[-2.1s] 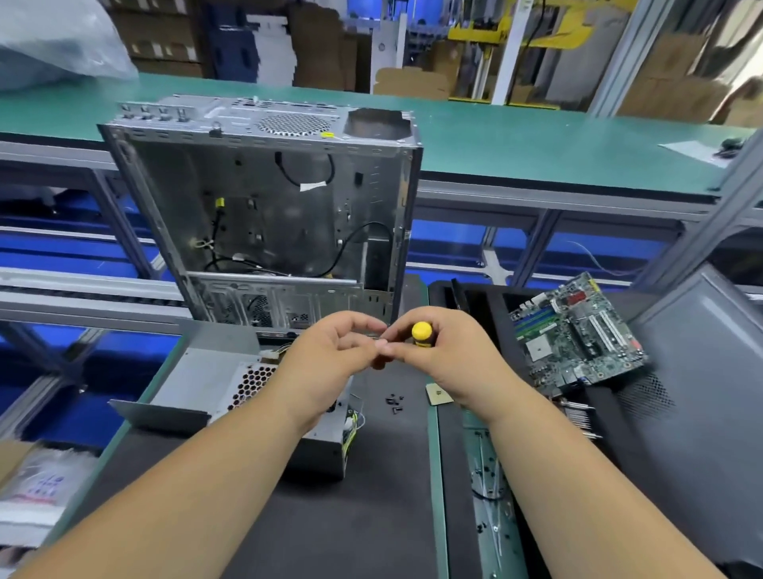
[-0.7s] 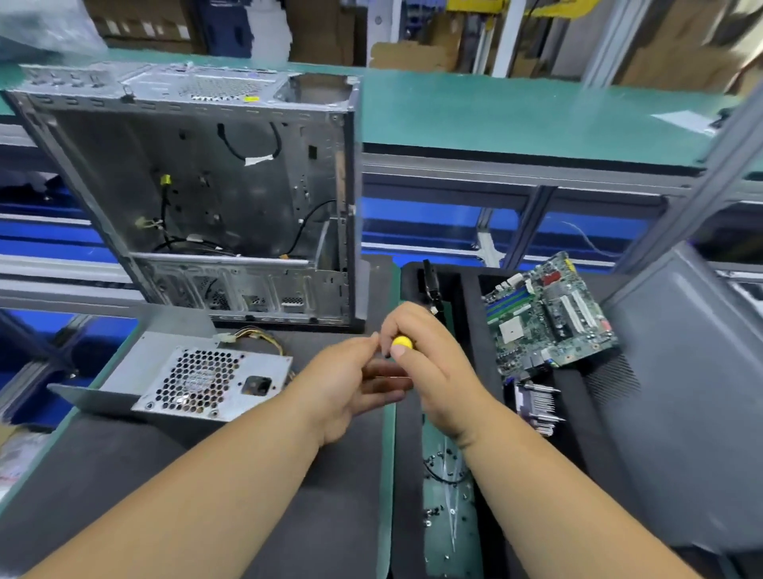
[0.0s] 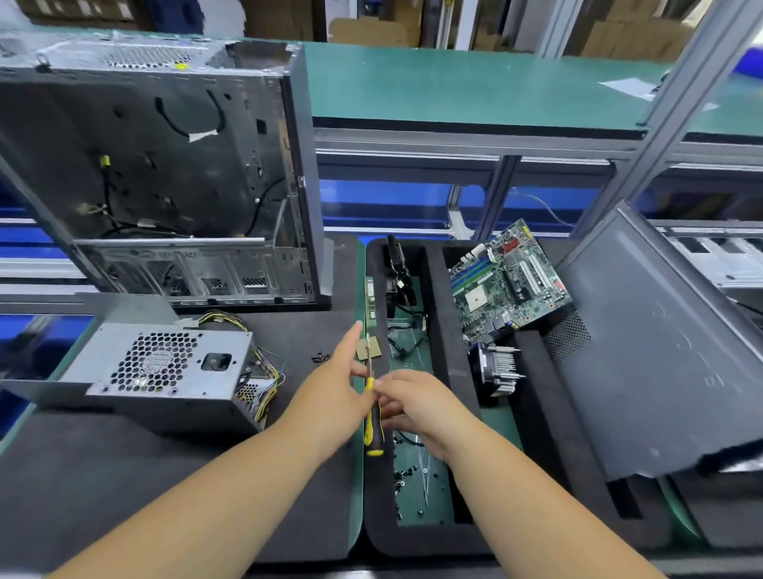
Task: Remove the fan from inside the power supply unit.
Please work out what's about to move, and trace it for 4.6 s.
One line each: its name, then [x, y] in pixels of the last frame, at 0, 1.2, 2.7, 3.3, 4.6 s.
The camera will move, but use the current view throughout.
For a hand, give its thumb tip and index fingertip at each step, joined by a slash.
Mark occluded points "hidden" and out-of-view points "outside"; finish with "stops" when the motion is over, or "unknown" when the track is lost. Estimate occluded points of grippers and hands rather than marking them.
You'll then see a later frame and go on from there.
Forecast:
yellow and black screwdriver: [372, 412] [291, 439] stops
metal power supply unit with cables: [179, 376] [185, 384] [207, 386] [204, 393] [229, 400]
small black cooling fan: hidden hidden hidden [162, 422] [191, 379]
left hand: [377, 386]/[366, 313] [203, 336]/[217, 295] [154, 417]/[156, 375] [159, 425]/[158, 411] [183, 393]/[178, 364]
right hand: [371, 386]/[370, 391] [279, 329]/[285, 360] [228, 415]/[242, 399] [214, 406]/[241, 418] [241, 365]/[237, 370]

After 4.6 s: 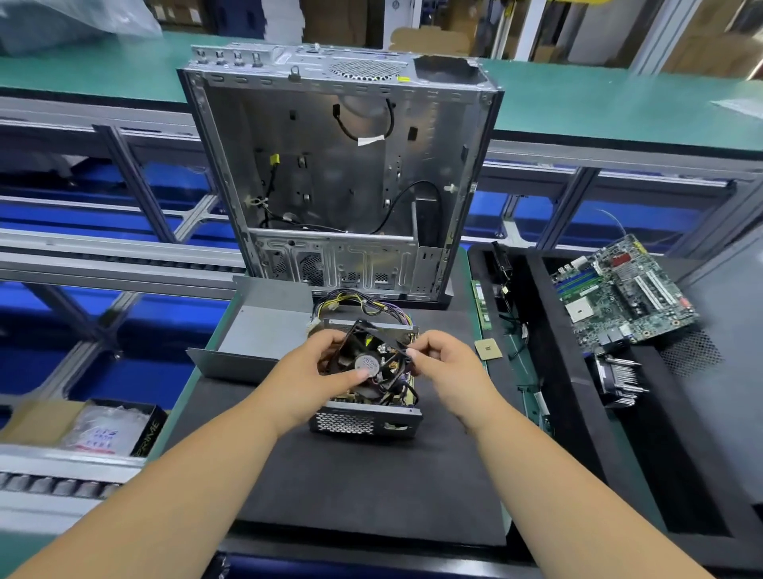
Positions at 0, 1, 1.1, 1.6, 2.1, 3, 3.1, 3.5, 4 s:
small black cooling fan: [368, 363] [373, 338] stops
left hand: [366, 375]/[359, 348] [363, 330]/[354, 326] [362, 328]/[352, 325] [360, 327]/[350, 330] [359, 327]/[344, 324] [359, 329]/[352, 338] [359, 329]/[352, 340] [359, 329]/[352, 339] [365, 332]/[357, 324]
right hand: [407, 354]/[408, 358] [414, 413]/[408, 412] [410, 415]/[408, 413] [408, 416]/[410, 414] [408, 411]/[412, 409] [407, 413]/[411, 412] [405, 412]/[410, 411] [411, 396]/[417, 396] [436, 376]/[430, 374]

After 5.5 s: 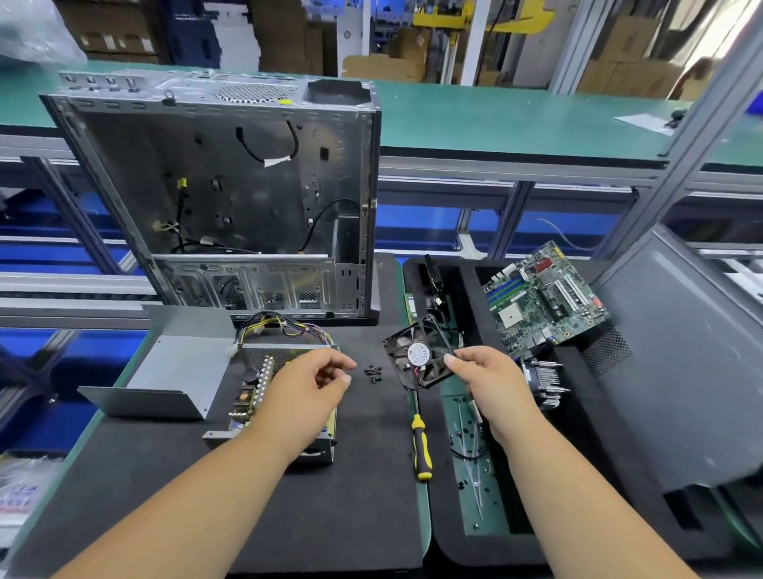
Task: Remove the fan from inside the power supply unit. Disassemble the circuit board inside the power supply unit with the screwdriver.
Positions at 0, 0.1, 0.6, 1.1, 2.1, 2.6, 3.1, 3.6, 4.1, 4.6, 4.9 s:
yellow and black screwdriver: [420, 435] [420, 435] [420, 435] hidden hidden hidden [417, 432] [417, 412] [362, 403] [339, 402] [363, 386]
metal power supply unit with cables: [277, 406] [277, 406] [277, 406] [277, 406] [277, 406] [277, 406] [277, 406] [277, 406] [282, 405] [281, 407] [292, 410]
small black cooling fan: [418, 355] [421, 356] [382, 341] [223, 329] [159, 373] stops
left hand: [342, 377]/[356, 372] [346, 376]/[361, 371] [327, 375]/[328, 351] [161, 339]/[167, 323] [135, 348]/[141, 341] [216, 350]/[222, 342] [276, 395]/[290, 377] [256, 384]/[268, 366] [249, 350]/[253, 333] [245, 347]/[257, 336] [246, 366]/[254, 353]
right hand: [445, 354]/[450, 354] [448, 355]/[451, 356] [410, 337]/[410, 342] [246, 313]/[255, 318] [188, 334]/[200, 319] [313, 331]/[315, 322] [405, 430]/[428, 428] [420, 418]/[419, 421] [341, 407]/[346, 420] [322, 414]/[324, 431] [345, 402]/[357, 410]

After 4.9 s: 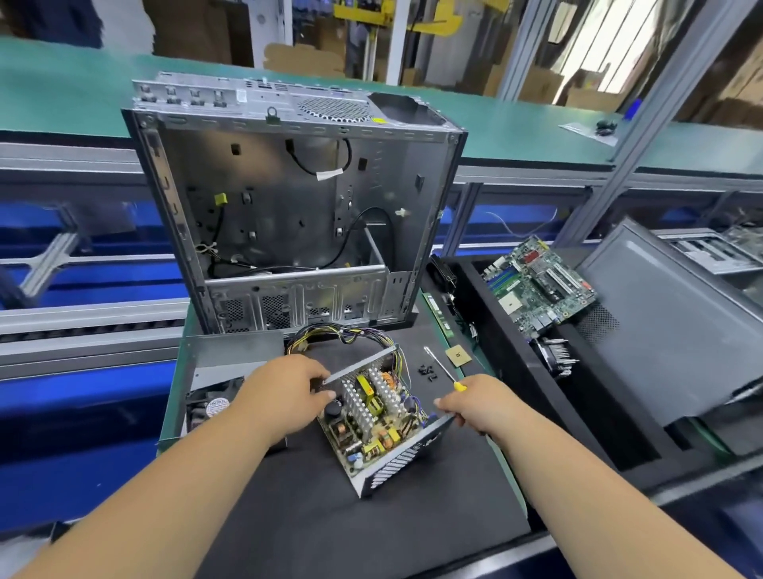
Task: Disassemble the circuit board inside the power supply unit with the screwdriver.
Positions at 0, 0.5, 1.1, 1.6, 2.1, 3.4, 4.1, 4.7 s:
yellow and black screwdriver: [458, 386] [459, 386] [459, 396] [453, 389] [412, 357] [428, 335] [407, 352] [400, 358]
metal power supply unit with cables: [377, 420] [379, 421] [373, 423] [376, 420] [358, 424] stops
left hand: [335, 386]/[332, 371] [314, 358]/[307, 340] [318, 329]/[322, 323] [340, 317]/[345, 316] [267, 347]/[254, 364] [409, 393]/[386, 350] [391, 404]/[386, 368] [389, 401]/[382, 373]
right hand: [438, 403]/[455, 408] [441, 397]/[451, 391] [440, 400]/[451, 396] [438, 395]/[444, 393] [405, 365]/[410, 363] [419, 322]/[434, 312] [399, 349]/[411, 340] [392, 356]/[403, 346]

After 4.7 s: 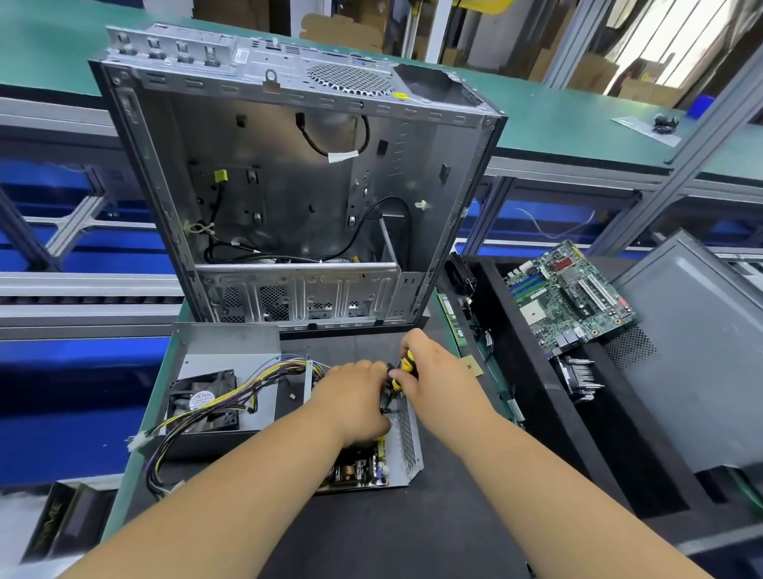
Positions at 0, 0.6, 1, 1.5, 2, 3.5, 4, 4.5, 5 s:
left hand: [387, 414]/[382, 381] [387, 416]/[382, 382] [386, 415]/[381, 383] [377, 401]/[386, 396] [380, 408]/[385, 399] stops
right hand: [393, 368]/[406, 357] [391, 368]/[403, 356] [398, 372]/[397, 362] [398, 374]/[397, 365] [387, 351]/[401, 354] [393, 364]/[402, 350] [389, 358]/[400, 347] [386, 357]/[399, 347] [385, 353]/[403, 354]

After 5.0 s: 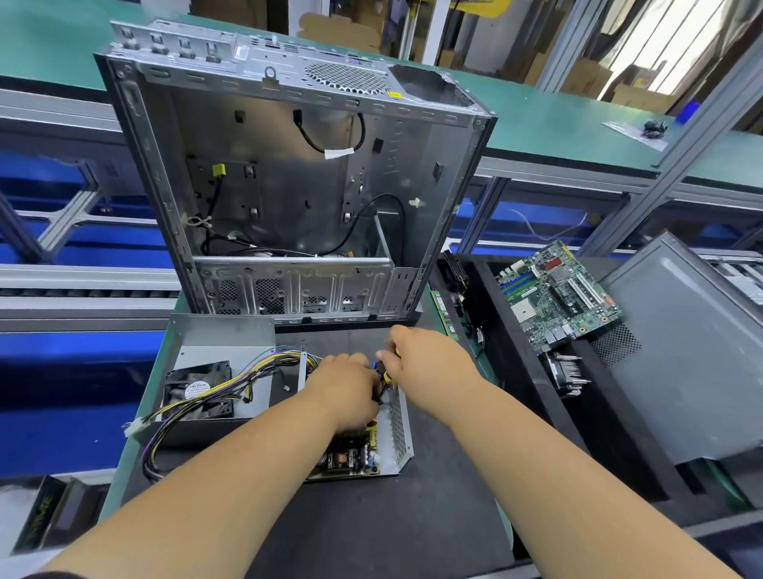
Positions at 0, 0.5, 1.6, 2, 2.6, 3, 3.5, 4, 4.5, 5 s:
yellow and black screwdriver: [387, 375] [390, 366] [389, 373] [390, 365] [392, 361] [387, 373] [392, 364] [392, 359] stops
right hand: [378, 345]/[396, 347] [387, 350]/[390, 346] [376, 343]/[394, 345] [391, 358]/[387, 345] [388, 353]/[386, 334] [377, 342]/[394, 339] [372, 352]/[393, 348] [383, 352]/[391, 347] [390, 357]/[391, 346] [385, 353]/[389, 342]

